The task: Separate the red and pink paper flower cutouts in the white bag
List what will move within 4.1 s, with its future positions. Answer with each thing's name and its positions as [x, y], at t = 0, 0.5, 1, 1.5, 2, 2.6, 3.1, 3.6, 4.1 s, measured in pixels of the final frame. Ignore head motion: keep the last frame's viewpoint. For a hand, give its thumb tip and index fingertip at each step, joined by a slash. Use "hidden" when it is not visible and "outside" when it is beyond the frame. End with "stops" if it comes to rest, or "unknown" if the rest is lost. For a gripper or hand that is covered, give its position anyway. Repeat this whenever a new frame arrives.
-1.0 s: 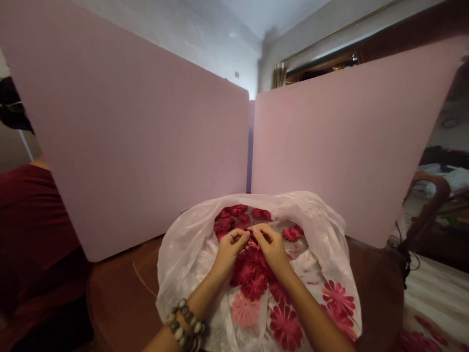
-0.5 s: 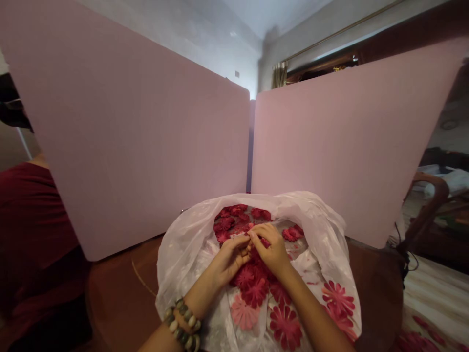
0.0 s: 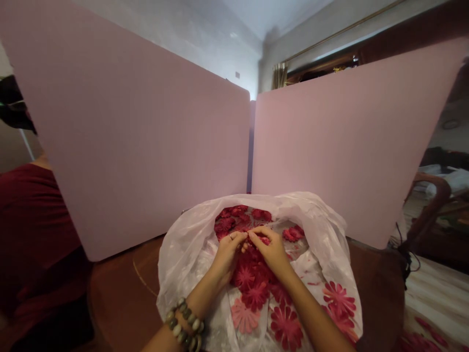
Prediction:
red paper flower cutout: hidden [256, 234] [267, 227] [261, 262] stops
left hand: [249, 233]/[246, 244] [254, 233]/[250, 242] [252, 244]/[241, 245] [254, 233]/[250, 240] [254, 234]/[251, 240] [254, 234]/[251, 239] [254, 232]/[250, 236] [254, 233]/[249, 236] [252, 236]/[248, 241]
right hand: [251, 233]/[247, 236] [259, 227]/[259, 229] [273, 219]/[272, 221] [255, 228]/[250, 234] [257, 226]/[249, 233] [258, 223]/[247, 230] [255, 226]/[245, 230] [255, 227]/[247, 232] [249, 234]/[246, 237]

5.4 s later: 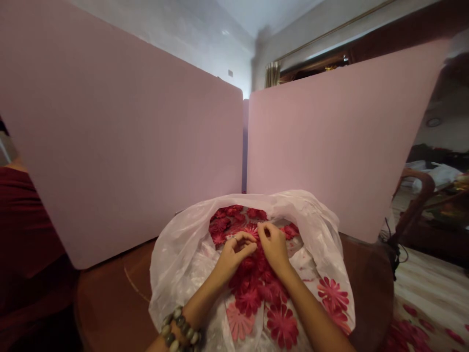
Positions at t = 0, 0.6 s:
red paper flower cutout: [251, 232] [273, 314]
left hand: [257, 246]/[254, 246] [253, 237]/[248, 246]
right hand: [260, 224]/[259, 236] [253, 226]/[249, 240]

